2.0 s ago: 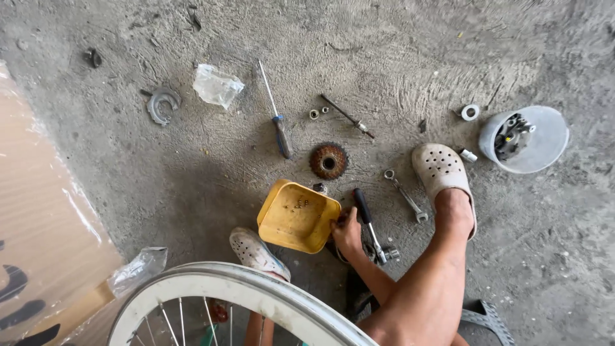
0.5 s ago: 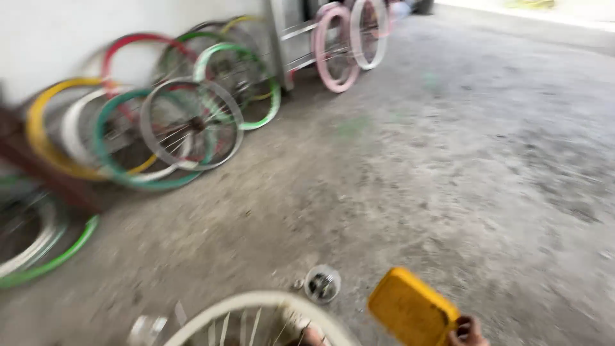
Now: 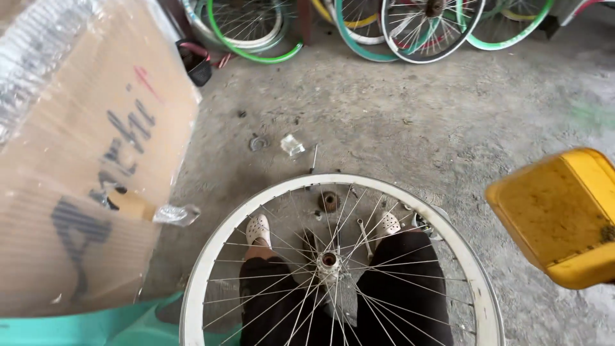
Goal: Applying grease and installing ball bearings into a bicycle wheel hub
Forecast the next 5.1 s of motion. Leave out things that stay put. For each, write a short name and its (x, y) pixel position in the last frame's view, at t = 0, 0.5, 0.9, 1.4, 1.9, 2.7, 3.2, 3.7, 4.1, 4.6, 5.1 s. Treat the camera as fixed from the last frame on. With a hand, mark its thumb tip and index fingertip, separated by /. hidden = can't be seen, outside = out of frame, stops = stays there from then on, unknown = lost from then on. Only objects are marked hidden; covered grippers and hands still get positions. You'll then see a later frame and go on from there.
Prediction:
yellow plastic container: hidden (411, 205) (351, 223) (333, 227) (307, 250) (301, 252) (317, 261) (324, 265) (314, 263) (266, 245) (265, 247)
white-rimmed bicycle wheel: hidden (334, 262) (312, 303) stops

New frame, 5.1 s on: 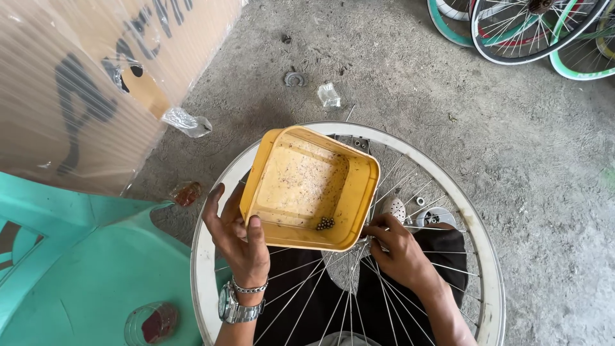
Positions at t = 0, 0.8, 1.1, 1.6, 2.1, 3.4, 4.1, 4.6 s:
yellow plastic container: (311, 189) (315, 194) (324, 199) (363, 228) (364, 230) (297, 194) stops
left hand: (254, 220)/(222, 191) (260, 219)/(231, 190) (268, 218)/(239, 188) (325, 249)/(292, 206) (330, 253)/(295, 205) (244, 219)/(206, 193) stops
right hand: (371, 241)/(360, 229) (379, 248)/(363, 233) (416, 228)/(409, 218) (354, 273)/(361, 249) (364, 273)/(362, 255) (368, 239)/(371, 235) (366, 237)/(364, 230) (374, 237)/(359, 230)

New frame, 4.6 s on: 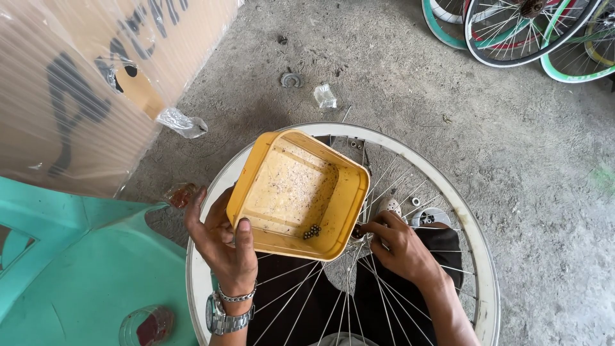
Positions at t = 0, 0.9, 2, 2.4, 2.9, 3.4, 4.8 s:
yellow plastic container: (300, 196) (300, 196) (302, 199) (348, 220) (362, 228) (293, 191) (305, 198)
left hand: (243, 222)/(203, 194) (242, 224)/(205, 195) (245, 224)/(209, 195) (297, 246)/(260, 207) (321, 263)/(279, 219) (234, 226)/(193, 202) (248, 225)/(210, 198)
right hand: (373, 239)/(358, 231) (365, 235)/(358, 228) (388, 223)/(379, 213) (349, 262)/(359, 241) (357, 264)/(358, 250) (386, 226)/(386, 218) (366, 217)/(362, 210)

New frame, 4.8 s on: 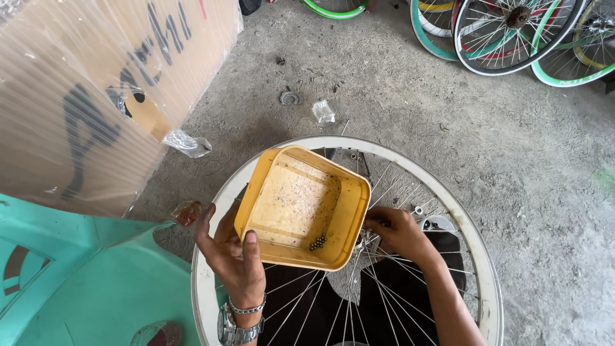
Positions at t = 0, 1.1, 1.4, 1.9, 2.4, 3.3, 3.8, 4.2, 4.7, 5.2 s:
yellow plastic container: (304, 208) (338, 227) (334, 226) (282, 203) (290, 207) (298, 210) (311, 213) (326, 222) (325, 220) (294, 209)
left hand: (250, 234)/(214, 211) (299, 255)/(257, 222) (292, 248)/(251, 217) (233, 232)/(190, 216) (241, 231)/(199, 213) (247, 232)/(208, 213) (271, 237)/(230, 216) (285, 245)/(247, 218) (291, 246)/(249, 218) (252, 233)/(213, 216)
right hand: (365, 225)/(362, 219) (340, 261)/(340, 251) (345, 258)/(339, 248) (371, 230)/(367, 224) (356, 237)/(356, 230) (357, 234)/(353, 227) (369, 229)/(364, 217) (333, 255)/(340, 240) (327, 250)/(335, 237) (371, 234)/(366, 229)

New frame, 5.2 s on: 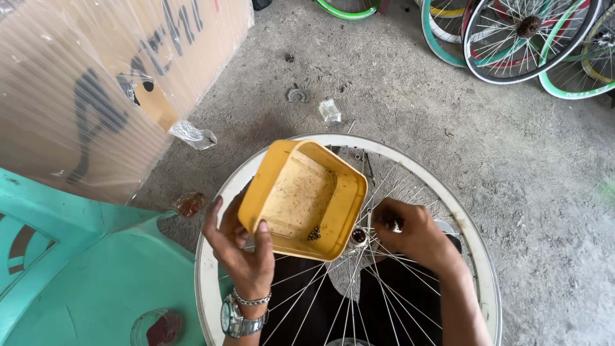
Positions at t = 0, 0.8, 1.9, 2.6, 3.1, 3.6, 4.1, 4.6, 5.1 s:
yellow plastic container: (304, 200) (303, 201) (304, 203) (305, 202) (306, 202) (324, 208) (351, 225) (344, 221) (298, 199)
small steel ball bearing: hidden hidden hidden hidden hidden hidden hidden (350, 244) (367, 229)
left hand: (262, 222)/(224, 203) (258, 222)/(217, 203) (255, 225)/(214, 206) (256, 223)/(216, 203) (254, 223)/(216, 202) (272, 226)/(239, 203) (318, 253)/(280, 219) (300, 247)/(266, 213) (250, 223)/(210, 204)
right hand: (377, 230)/(372, 225) (369, 234)/(361, 233) (360, 232)/(358, 225) (377, 244)/(355, 233) (379, 247)/(356, 238) (360, 249)/(356, 235) (349, 262)/(349, 250) (353, 255)/(344, 235) (371, 233)/(362, 221)

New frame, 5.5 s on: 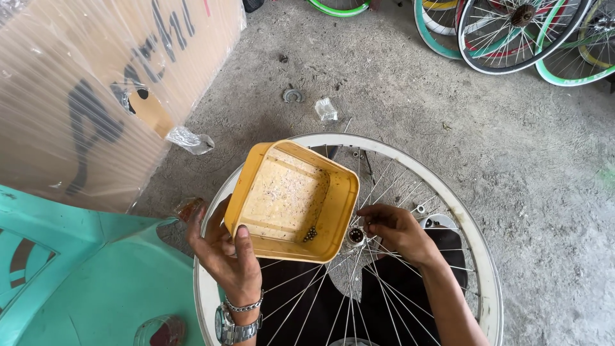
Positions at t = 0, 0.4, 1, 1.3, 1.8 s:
yellow plastic container: (293, 202) (294, 204) (296, 204) (297, 203) (305, 207)
small steel ball bearing: (368, 224) (368, 221) (369, 202) (385, 203) hidden
left hand: (240, 229)/(204, 209) (240, 231)/(205, 211) (240, 232)/(203, 210) (240, 230)/(206, 209) (252, 225)/(221, 205)
right hand: (369, 229)/(357, 216) (371, 228)/(360, 210) (379, 212)/(371, 197) (387, 208)/(382, 198) (415, 209)/(416, 196)

